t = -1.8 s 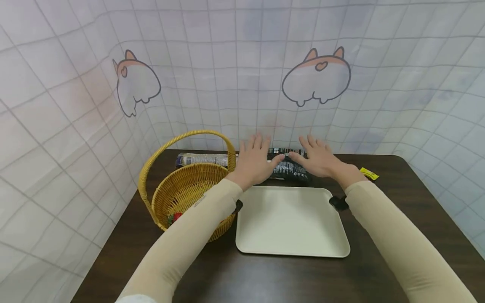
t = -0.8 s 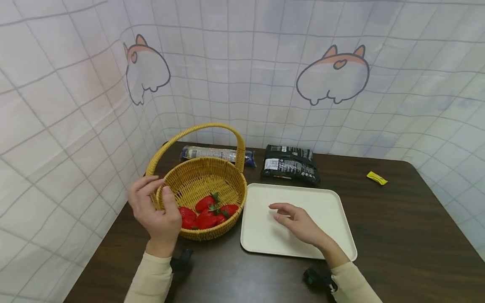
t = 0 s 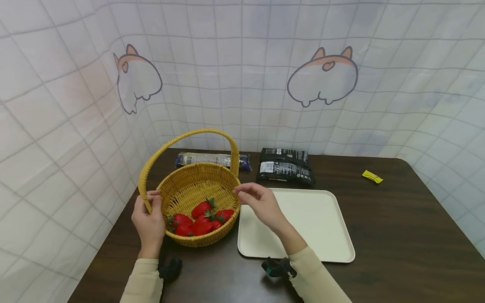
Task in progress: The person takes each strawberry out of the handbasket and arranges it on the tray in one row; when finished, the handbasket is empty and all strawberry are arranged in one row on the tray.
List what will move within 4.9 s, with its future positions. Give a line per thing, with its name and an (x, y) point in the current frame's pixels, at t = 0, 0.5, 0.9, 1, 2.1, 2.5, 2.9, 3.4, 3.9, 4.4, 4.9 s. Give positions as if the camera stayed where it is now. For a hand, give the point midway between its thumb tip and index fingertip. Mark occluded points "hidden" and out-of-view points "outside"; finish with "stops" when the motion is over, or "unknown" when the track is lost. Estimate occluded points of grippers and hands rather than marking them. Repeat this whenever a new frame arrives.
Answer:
red strawberry: (202, 210) (202, 210) (202, 210) (202, 210) (202, 204) (208, 195) (222, 196) (249, 190) (263, 195) (264, 203) (259, 207)
right hand: (237, 191) (208, 193) (201, 195) (200, 197) (200, 202) (208, 191) (225, 190) (250, 183) (263, 189) (263, 195) (255, 201)

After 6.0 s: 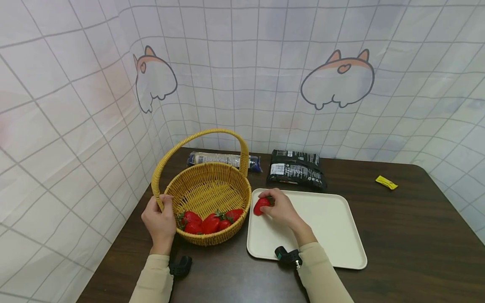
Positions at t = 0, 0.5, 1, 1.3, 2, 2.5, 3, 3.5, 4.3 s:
right hand: (259, 201) (256, 198) (255, 199) (255, 199) (264, 181) (219, 200) (212, 208) (210, 225) (208, 210)

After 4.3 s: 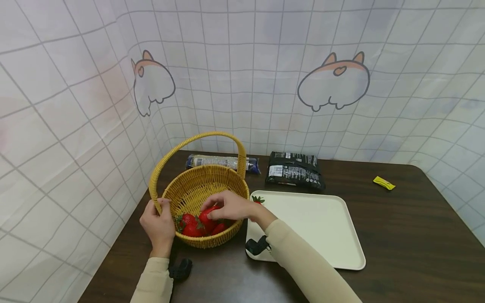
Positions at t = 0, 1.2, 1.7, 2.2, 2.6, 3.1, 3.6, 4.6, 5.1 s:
red strawberry: (208, 218) (213, 225) (218, 211) (249, 200) (266, 198) (276, 205) (274, 211) (270, 213) (269, 213)
right hand: (206, 212) (207, 227) (212, 204) (245, 192) (264, 191) (272, 198) (271, 204) (268, 208) (267, 208)

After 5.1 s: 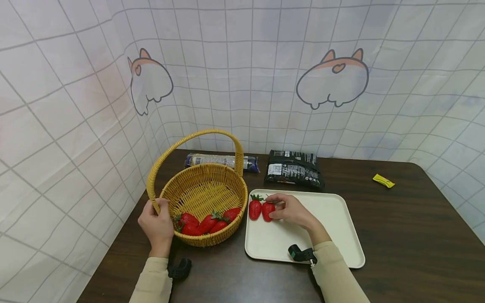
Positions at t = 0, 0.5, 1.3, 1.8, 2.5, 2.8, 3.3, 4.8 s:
red strawberry: (208, 223) (208, 223) (208, 223) (208, 223) (206, 223) (207, 224) (206, 218) (258, 198)
right hand: (267, 207) (273, 197) (223, 194) (205, 205) (204, 219) (206, 221) (205, 218) (259, 191)

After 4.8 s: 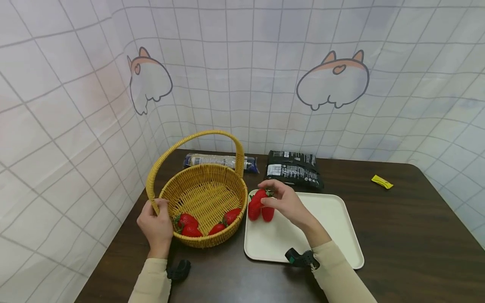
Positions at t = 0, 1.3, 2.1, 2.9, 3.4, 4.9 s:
red strawberry: (258, 199) (293, 210) (289, 210) (283, 212) stops
right hand: (259, 192) (288, 198) (285, 203) (280, 204) (278, 205) (281, 187)

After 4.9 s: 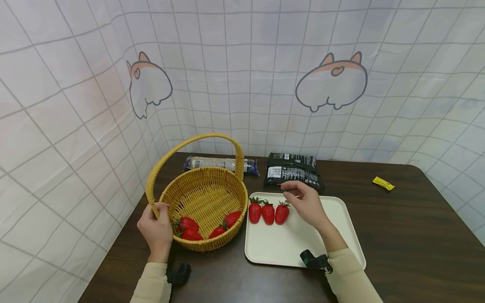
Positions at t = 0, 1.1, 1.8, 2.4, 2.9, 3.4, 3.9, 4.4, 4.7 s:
red strawberry: (233, 219) (233, 219) (230, 219) (223, 208) (229, 195) (252, 196) (288, 194) (306, 199) (306, 201)
right hand: (281, 189) (216, 213) (224, 221) (215, 205) (225, 190) (250, 188) (286, 185) (304, 189) (304, 193)

